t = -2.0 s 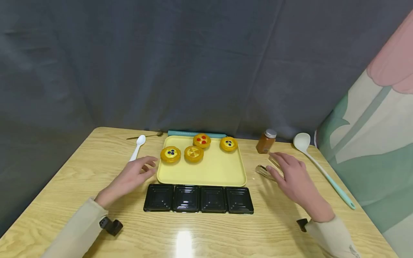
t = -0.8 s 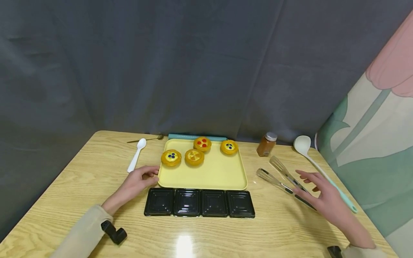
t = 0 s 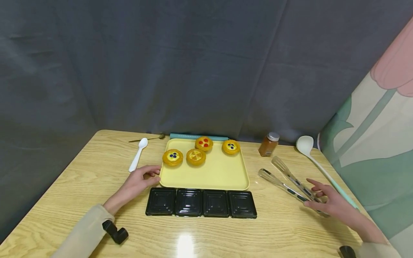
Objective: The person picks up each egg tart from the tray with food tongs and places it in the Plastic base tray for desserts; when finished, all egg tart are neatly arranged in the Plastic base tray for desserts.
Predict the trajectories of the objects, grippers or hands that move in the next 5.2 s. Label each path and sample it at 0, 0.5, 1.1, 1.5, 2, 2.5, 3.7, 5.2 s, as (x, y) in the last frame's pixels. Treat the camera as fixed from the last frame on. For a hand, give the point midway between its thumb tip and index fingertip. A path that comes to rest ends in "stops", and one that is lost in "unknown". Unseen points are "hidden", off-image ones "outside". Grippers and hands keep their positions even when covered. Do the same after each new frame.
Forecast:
metal food tongs: (292, 184) (292, 184) (290, 183) (289, 183) (289, 182) (285, 180) (255, 160) (245, 153)
right hand: (311, 190) (302, 188) (301, 189) (300, 188) (301, 189) (297, 187) (270, 168) (261, 161)

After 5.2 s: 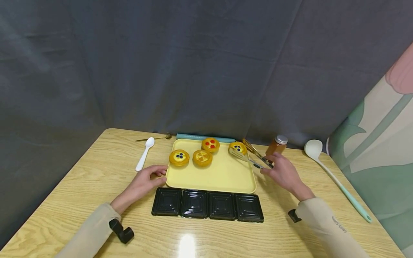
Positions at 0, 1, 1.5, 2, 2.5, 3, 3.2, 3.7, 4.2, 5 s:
metal food tongs: (252, 156) (254, 156) (258, 162) (261, 170) (267, 184) (272, 199) (273, 205) (278, 216) stops
blueberry egg tart: (237, 149) (238, 150) (240, 153) (241, 160) (242, 172) (246, 184) (246, 189) (249, 200) (251, 203) (251, 203)
right hand: (268, 164) (269, 165) (274, 171) (278, 180) (282, 194) (287, 211) (289, 218) (293, 229) (295, 232) (295, 232)

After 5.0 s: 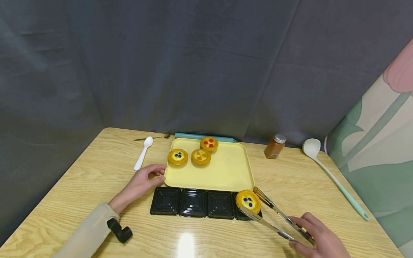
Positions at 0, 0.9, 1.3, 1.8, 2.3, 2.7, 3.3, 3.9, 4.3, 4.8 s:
metal food tongs: (277, 217) (276, 212) (267, 202) (254, 190) (242, 181) (234, 172) (225, 167) (221, 164) stops
right hand: (291, 231) (291, 225) (282, 214) (270, 200) (257, 188) (249, 181) (240, 175) (235, 171) stops

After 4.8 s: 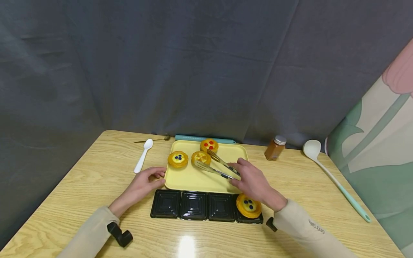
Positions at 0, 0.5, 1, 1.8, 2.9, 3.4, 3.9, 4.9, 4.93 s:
metal food tongs: (220, 166) (220, 166) (222, 168) (236, 183) (248, 206) (250, 214) (250, 215) (254, 209) (254, 208)
egg tart with yellow fruit pieces: (201, 160) (201, 160) (202, 161) (213, 174) (220, 191) (221, 199) (221, 201) stops
right hand: (234, 173) (234, 174) (236, 176) (251, 192) (265, 216) (266, 224) (266, 225) (268, 220) (269, 219)

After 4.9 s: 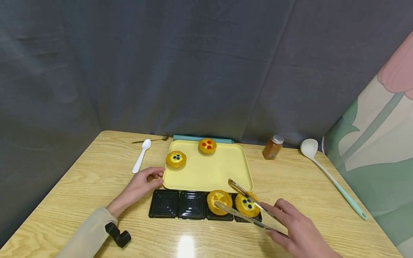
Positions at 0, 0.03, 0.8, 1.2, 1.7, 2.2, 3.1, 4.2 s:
metal food tongs: (252, 208) (252, 206) (241, 182) (234, 169) (230, 163) (227, 157) (222, 153) (219, 150)
right hand: (266, 219) (266, 218) (254, 190) (249, 178) (245, 170) (243, 164) (238, 160) (234, 156)

